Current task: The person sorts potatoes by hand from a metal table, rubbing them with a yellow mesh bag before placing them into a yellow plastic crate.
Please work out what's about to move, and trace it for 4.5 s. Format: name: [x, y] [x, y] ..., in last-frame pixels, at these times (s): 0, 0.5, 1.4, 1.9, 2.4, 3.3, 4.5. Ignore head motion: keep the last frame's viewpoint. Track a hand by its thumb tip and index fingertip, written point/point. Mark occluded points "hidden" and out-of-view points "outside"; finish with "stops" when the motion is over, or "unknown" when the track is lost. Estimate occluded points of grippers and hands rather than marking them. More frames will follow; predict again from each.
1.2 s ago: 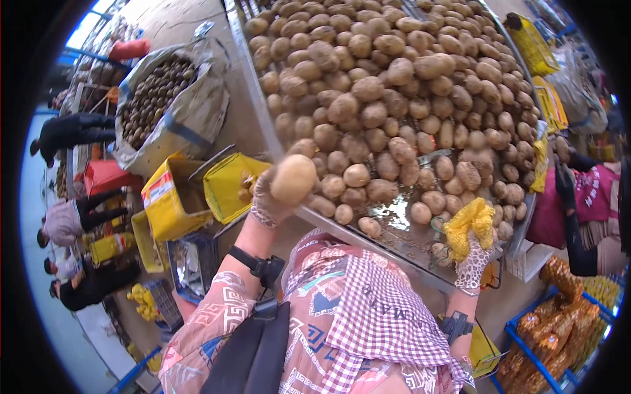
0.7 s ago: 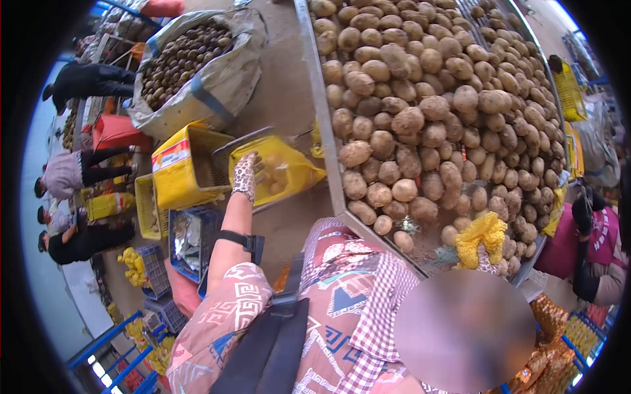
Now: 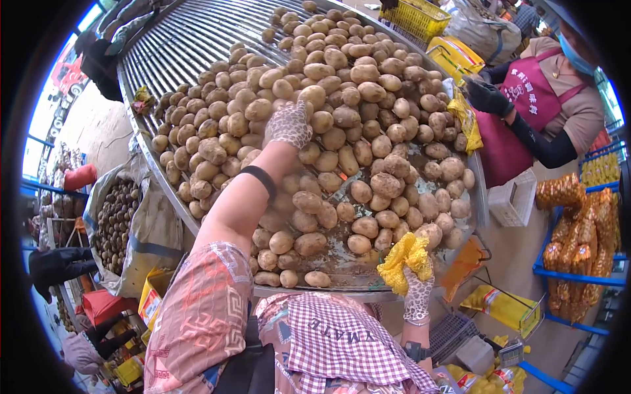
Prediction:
yellow mesh bag: [404, 261] [401, 203] [389, 219] [397, 229] [375, 235] [397, 262] [364, 272]
blemished oval potato: hidden [342, 187] [332, 203] [310, 225] [101, 253] hidden hidden
left hand: [307, 126]/[303, 99] [328, 164]/[353, 161] [315, 186]/[338, 187] [312, 236]/[317, 203] [117, 256]/[119, 247] [319, 115]/[324, 93] [257, 175]/[299, 175]
right hand: [403, 266]/[417, 252] [394, 225]/[417, 198] [385, 232]/[404, 214] [396, 242]/[405, 228] [378, 243]/[383, 230] [394, 269]/[408, 256] [367, 286]/[372, 266]

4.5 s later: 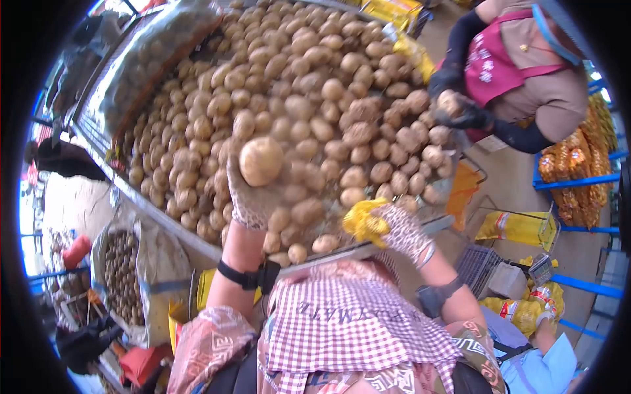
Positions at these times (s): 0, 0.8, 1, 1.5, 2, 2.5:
yellow mesh bag: [366, 221] [337, 229] stops
round tan potato: [260, 161] [241, 291] [263, 314] [225, 334] hidden hidden
left hand: [230, 153]/[270, 141] [217, 296]/[232, 274] [237, 320]/[252, 303] [216, 339]/[215, 328] [218, 333]/[222, 333] [227, 315]/[229, 315]
right hand: [374, 233]/[372, 211] [370, 228]/[364, 195] [367, 249]/[356, 235] [330, 298]/[322, 292] [273, 337]/[272, 330] [259, 342]/[257, 330]

